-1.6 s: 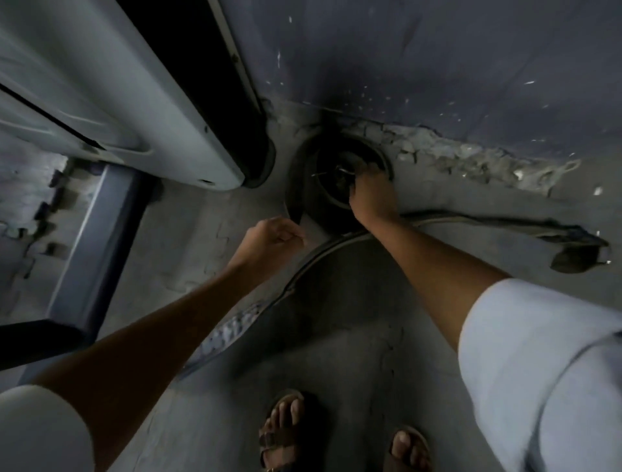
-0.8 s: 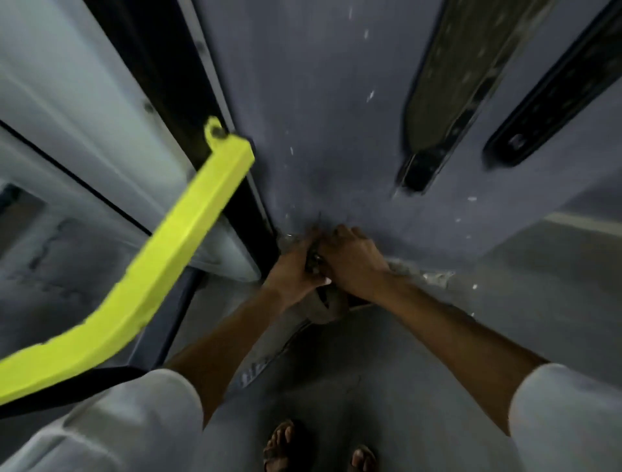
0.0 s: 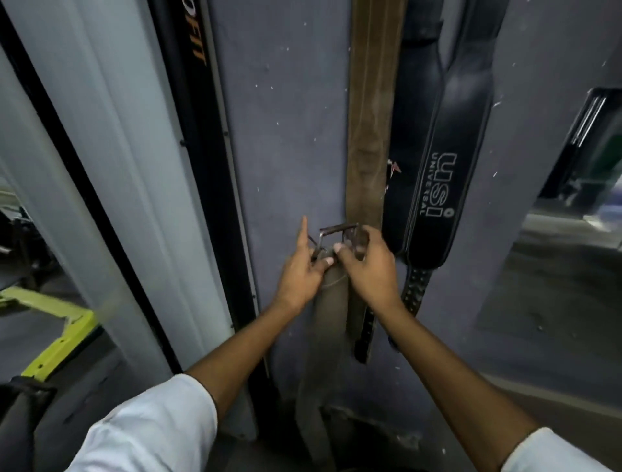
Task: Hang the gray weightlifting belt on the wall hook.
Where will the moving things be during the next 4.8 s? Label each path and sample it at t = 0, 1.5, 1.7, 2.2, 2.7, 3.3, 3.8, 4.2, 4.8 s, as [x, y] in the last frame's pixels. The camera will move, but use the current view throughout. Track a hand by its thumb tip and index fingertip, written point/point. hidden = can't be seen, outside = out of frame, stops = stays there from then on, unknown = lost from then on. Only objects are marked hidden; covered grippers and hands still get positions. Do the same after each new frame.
gray-olive weightlifting belt: [324, 362] [301, 211] [309, 189] [314, 185] [328, 169] [309, 176] [335, 144] [335, 115] [323, 61]
left hand: [331, 260]/[304, 219] outside outside outside [315, 164]/[319, 155] outside outside outside outside
right hand: [338, 247]/[352, 237] [318, 136]/[322, 119] [312, 248]/[315, 231] outside outside outside outside outside outside

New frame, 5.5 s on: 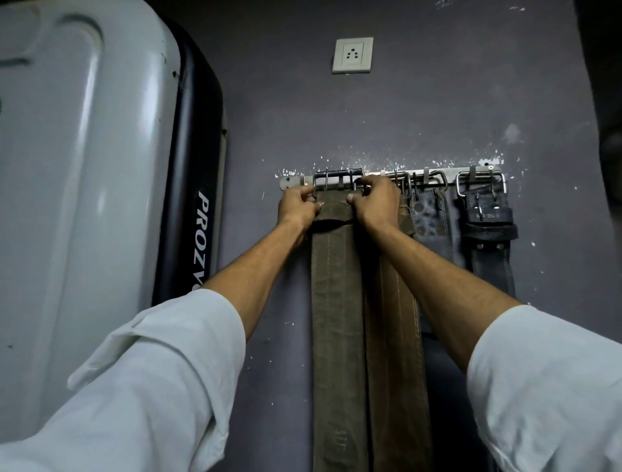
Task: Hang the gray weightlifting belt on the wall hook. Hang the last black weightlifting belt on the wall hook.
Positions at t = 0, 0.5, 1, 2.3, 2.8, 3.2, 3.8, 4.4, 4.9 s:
left hand: [319, 209]/[313, 188] [322, 216]/[314, 195] [321, 310]/[315, 291] unknown
right hand: [351, 192]/[364, 177] [348, 200]/[361, 186] [364, 317]/[377, 284] unknown

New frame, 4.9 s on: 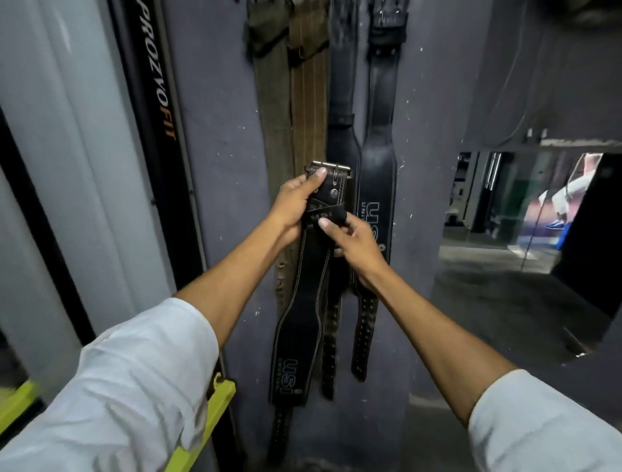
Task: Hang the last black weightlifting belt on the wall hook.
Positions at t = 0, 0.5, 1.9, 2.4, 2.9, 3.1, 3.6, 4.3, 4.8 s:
black USI leather weightlifting belt: [301, 326] [292, 260] [273, 242] [279, 221] [274, 199] [263, 206] [255, 216] [261, 252] [248, 222]
left hand: [327, 176]/[332, 182] [296, 221]/[295, 210] [255, 20]/[254, 19] outside outside [239, 42]/[229, 29] [256, 58]/[246, 42] [267, 199]/[264, 185] [194, 61]/[183, 46]
right hand: [323, 222]/[320, 217] [285, 76]/[293, 89] [274, 270]/[277, 252] [289, 289]/[287, 273] [286, 241]/[285, 229] [275, 244]/[277, 229] [287, 281]/[276, 261] [241, 51]/[246, 36] [208, 44]/[207, 34]

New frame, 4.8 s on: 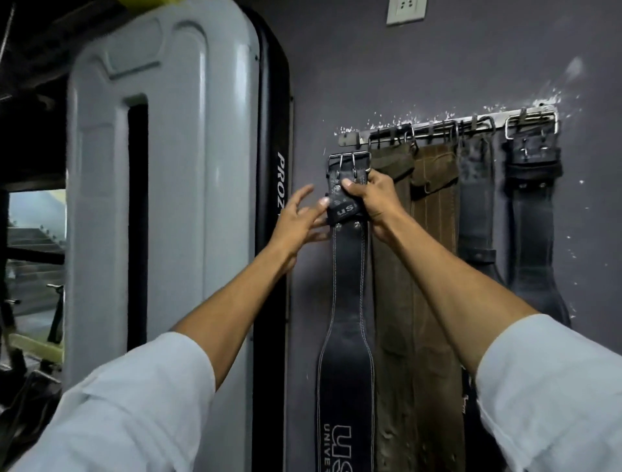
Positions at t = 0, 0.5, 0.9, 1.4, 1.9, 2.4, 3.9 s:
black USI leather weightlifting belt: [346, 365] [338, 307] [351, 276] [347, 272] [334, 271] [347, 285] [344, 316]
left hand: [328, 204]/[316, 189] [339, 169]/[337, 159] [341, 151]/[336, 143] [340, 150]/[336, 141] [340, 145]/[334, 134] [345, 158]/[351, 153] [333, 319]/[332, 310]
right hand: [342, 187]/[342, 179] [346, 171]/[352, 162] [342, 151]/[356, 138] [347, 142]/[358, 147] [344, 140]/[356, 153] [350, 149]/[362, 162] [351, 330]/[356, 315]

